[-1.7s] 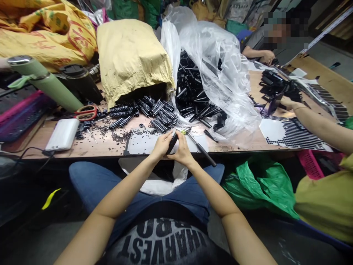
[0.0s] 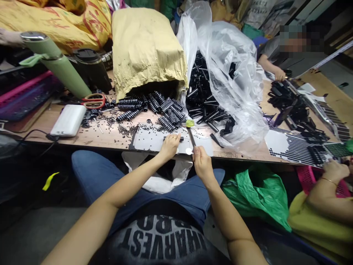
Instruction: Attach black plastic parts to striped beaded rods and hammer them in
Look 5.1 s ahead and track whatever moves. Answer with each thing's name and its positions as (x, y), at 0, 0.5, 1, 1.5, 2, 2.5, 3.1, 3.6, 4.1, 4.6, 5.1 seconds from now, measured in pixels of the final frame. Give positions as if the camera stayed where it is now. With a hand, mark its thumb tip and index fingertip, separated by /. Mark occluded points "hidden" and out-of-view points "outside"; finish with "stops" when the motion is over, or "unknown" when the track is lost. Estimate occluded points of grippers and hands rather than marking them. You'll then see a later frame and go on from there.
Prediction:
small hammer with yellow-green head: (193, 142) (186, 151) (205, 142) (200, 145) (204, 149) stops
striped beaded rod: (174, 139) (167, 135) (174, 148) hidden hidden hidden hidden hidden hidden hidden hidden
striped beaded rod: hidden hidden hidden (156, 111) (141, 131) (141, 127) (140, 133) (117, 134) (93, 136) (153, 137) (171, 135)
left hand: (179, 143)/(181, 134) (170, 137)/(171, 129) (174, 152)/(179, 143) (158, 115)/(156, 118) (148, 128)/(151, 126) (147, 126)/(147, 121) (144, 133)/(144, 126) unknown
right hand: (195, 149)/(192, 156) (192, 156)/(190, 162) (206, 149)/(202, 154) (201, 147)/(204, 148) (177, 132)/(176, 132) (149, 121)/(147, 117) (146, 130)/(140, 128) (86, 120)/(89, 121) (101, 126)/(98, 121) (160, 134)/(155, 131) (190, 137)/(187, 129)

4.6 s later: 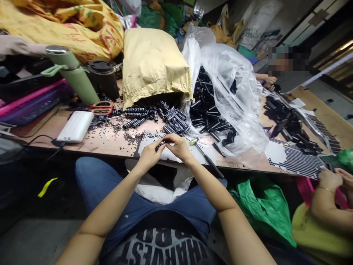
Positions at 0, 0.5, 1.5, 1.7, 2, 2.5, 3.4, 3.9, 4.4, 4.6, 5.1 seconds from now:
small hammer with yellow-green head: (207, 158) (207, 158) (207, 158) (207, 158) (207, 158) (207, 156) (194, 152) (204, 151) (219, 161) stops
striped beaded rod: (160, 145) (176, 144) (177, 151) (179, 155) (180, 155) (179, 150) (176, 147) hidden hidden hidden hidden
striped beaded rod: hidden hidden hidden hidden hidden hidden hidden hidden hidden (173, 132) (180, 139)
black plastic strip: hidden hidden hidden hidden hidden hidden hidden hidden (213, 126) (206, 131) (189, 138)
left hand: (164, 145)/(165, 139) (180, 144)/(180, 138) (181, 140)/(183, 138) (185, 142)/(184, 140) (185, 145)/(185, 143) (180, 153)/(185, 149) (183, 154)/(187, 147) (158, 108)/(157, 105) unknown
right hand: (166, 143)/(162, 139) (196, 146)/(192, 138) (179, 166)/(187, 137) (178, 166)/(184, 140) (177, 165)/(185, 140) (207, 158)/(208, 160) (193, 158)/(191, 160) (202, 150)/(203, 151) (210, 124)/(210, 122) (203, 130)/(204, 130) (183, 148)/(185, 138)

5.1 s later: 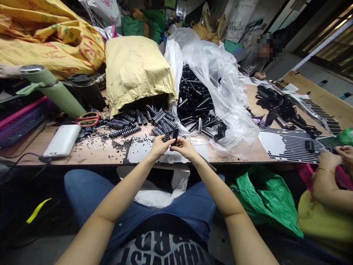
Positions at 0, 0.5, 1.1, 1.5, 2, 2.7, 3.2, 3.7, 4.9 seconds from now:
small hammer with yellow-green head: (202, 157) (202, 157) (202, 157) (202, 157) (197, 155) (185, 153) (188, 148) (206, 154) (206, 154)
striped beaded rod: (166, 139) (164, 149) (167, 154) (169, 154) (171, 152) (167, 152) (176, 161) hidden hidden
black plastic strip: (175, 137) (174, 147) (170, 152) (172, 153) hidden hidden hidden hidden hidden
striped beaded rod: hidden hidden hidden hidden hidden hidden hidden (137, 135) (166, 152)
black plastic strip: hidden hidden hidden hidden hidden hidden hidden (200, 127) (179, 146)
left hand: (175, 138)/(172, 139) (170, 136)/(172, 134) (172, 138)/(174, 138) (174, 139)/(175, 140) (170, 155)/(176, 149) (179, 165)/(176, 150) (171, 156)/(174, 151) (137, 136)/(134, 134) (175, 140)/(173, 143)
right hand: (170, 148)/(172, 137) (167, 160)/(176, 131) (163, 167)/(171, 137) (167, 166)/(171, 139) (182, 156)/(187, 147) (186, 162)/(183, 165) (193, 151)/(194, 156) (196, 133)/(198, 119) (184, 134)/(183, 132)

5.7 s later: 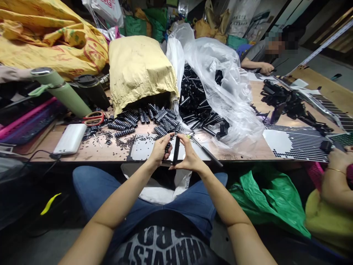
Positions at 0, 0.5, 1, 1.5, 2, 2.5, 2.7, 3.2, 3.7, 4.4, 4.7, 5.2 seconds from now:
small hammer with yellow-green head: (206, 150) (206, 150) (206, 150) (200, 146) (185, 147) (170, 146) (190, 144) (204, 151) stops
striped beaded rod: (167, 146) (172, 152) (173, 149) (170, 145) (170, 147) (171, 146) (171, 173) hidden hidden hidden hidden hidden
striped beaded rod: hidden hidden hidden hidden hidden hidden hidden (135, 129) (164, 146) (167, 150) (170, 154) (175, 148)
black plastic strip: hidden hidden hidden hidden hidden hidden hidden (196, 124) (173, 142) (175, 153) (173, 153) hidden
left hand: (171, 136)/(174, 134) (176, 137)/(178, 142) (173, 151)/(177, 146) (170, 149)/(175, 144) (176, 154)/(178, 144) (175, 152)/(178, 148) (161, 145)/(161, 142) (140, 128)/(139, 126) (172, 136)/(167, 140) (170, 138)/(173, 134) (174, 140)/(176, 138) (178, 148)/(179, 141)
right hand: (170, 169)/(178, 134) (166, 167)/(177, 136) (187, 152)/(191, 143) (201, 151)/(203, 152) (191, 157)/(191, 163) (184, 156)/(184, 160) (197, 151)/(199, 154) (198, 127)/(195, 125) (178, 145)/(175, 142) (171, 167)/(178, 137) (171, 165)/(175, 139) (171, 161)/(177, 140)

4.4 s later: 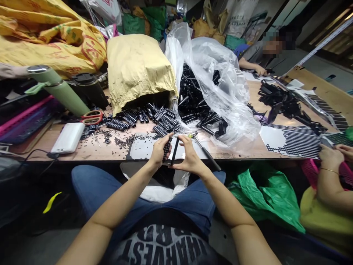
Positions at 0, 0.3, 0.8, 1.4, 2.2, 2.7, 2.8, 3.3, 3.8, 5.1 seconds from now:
small hammer with yellow-green head: (205, 152) (205, 152) (205, 152) (199, 155) (181, 141) (166, 146) (168, 142) (196, 143) (208, 153) (208, 153)
striped beaded rod: (167, 149) (169, 152) (175, 147) (172, 147) (170, 145) (169, 144) (171, 141) hidden hidden hidden
striped beaded rod: hidden hidden hidden hidden hidden hidden hidden hidden (144, 115) (162, 137)
black plastic strip: hidden hidden hidden hidden hidden hidden hidden hidden (186, 118) (186, 143)
left hand: (170, 136)/(173, 133) (173, 138)/(176, 137) (177, 147)/(178, 140) (172, 149)/(177, 145) (186, 158)/(181, 142) (181, 152)/(181, 139) (179, 149)/(181, 141) (143, 110)/(139, 106) (147, 118)/(145, 111) (167, 134)/(168, 134)
right hand: (171, 165)/(177, 135) (170, 163)/(174, 137) (170, 159)/(176, 138) (198, 155)/(204, 156) (192, 153)/(189, 159) (179, 155)/(179, 160) (185, 152)/(183, 158) (203, 146)/(205, 148) (190, 119)/(188, 120) (181, 152)/(189, 130)

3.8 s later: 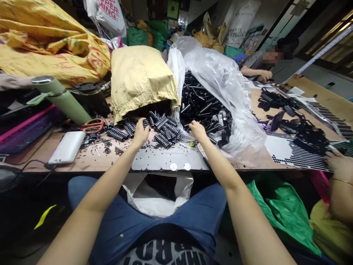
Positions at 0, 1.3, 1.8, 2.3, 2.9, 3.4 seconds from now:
striped beaded rod: (145, 124) (163, 147) (162, 152) (168, 157) (167, 154) (164, 152)
black plastic strip: (188, 127) (188, 154) (194, 150) (194, 150) (196, 147) (201, 145)
left hand: (148, 127)/(147, 119) (168, 145)/(169, 143) (165, 153)/(166, 148) (172, 158)/(174, 152) (170, 149)/(172, 148) (169, 151)/(169, 148)
right hand: (192, 128)/(190, 129) (183, 163)/(192, 140) (170, 151)/(171, 149) (174, 156)/(171, 152) (183, 154)/(194, 140) (194, 148)/(206, 140)

